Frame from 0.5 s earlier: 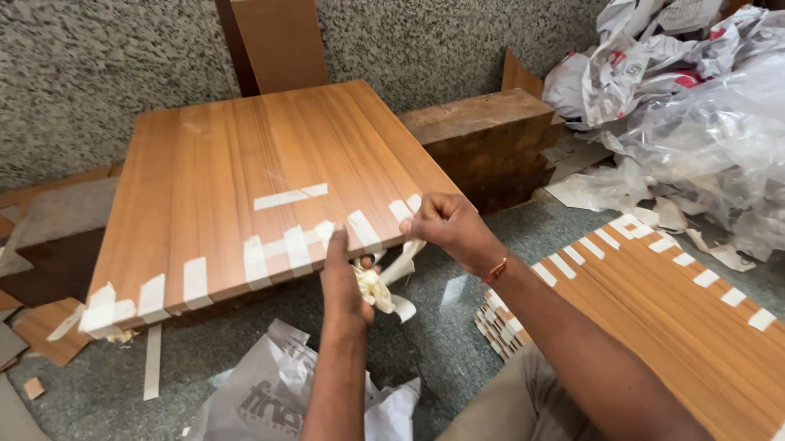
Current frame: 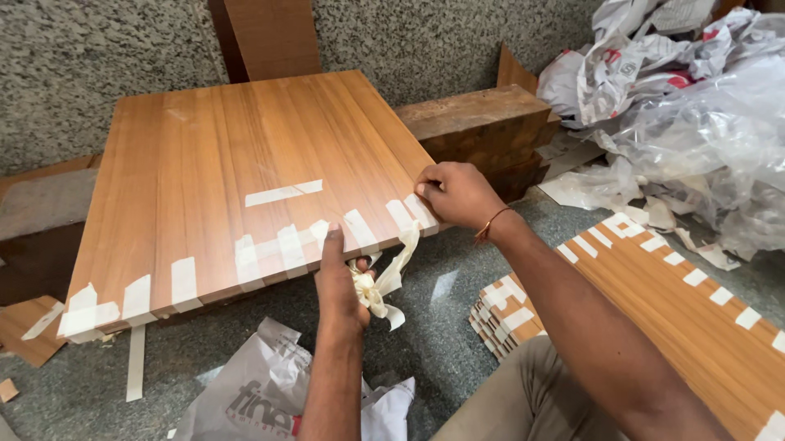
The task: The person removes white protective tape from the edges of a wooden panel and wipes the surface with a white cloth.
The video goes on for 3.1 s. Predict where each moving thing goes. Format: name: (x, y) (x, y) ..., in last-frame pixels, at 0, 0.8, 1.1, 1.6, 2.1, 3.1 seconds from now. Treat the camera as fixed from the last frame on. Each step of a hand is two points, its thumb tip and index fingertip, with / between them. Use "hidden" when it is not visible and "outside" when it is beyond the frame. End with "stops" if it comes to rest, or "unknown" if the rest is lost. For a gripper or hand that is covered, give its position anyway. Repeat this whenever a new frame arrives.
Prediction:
right hand: (419, 187)/(420, 185) (414, 186)/(412, 187) (414, 191)/(411, 191) (410, 193)/(414, 190) (409, 197)/(418, 196) (424, 214)/(434, 213)

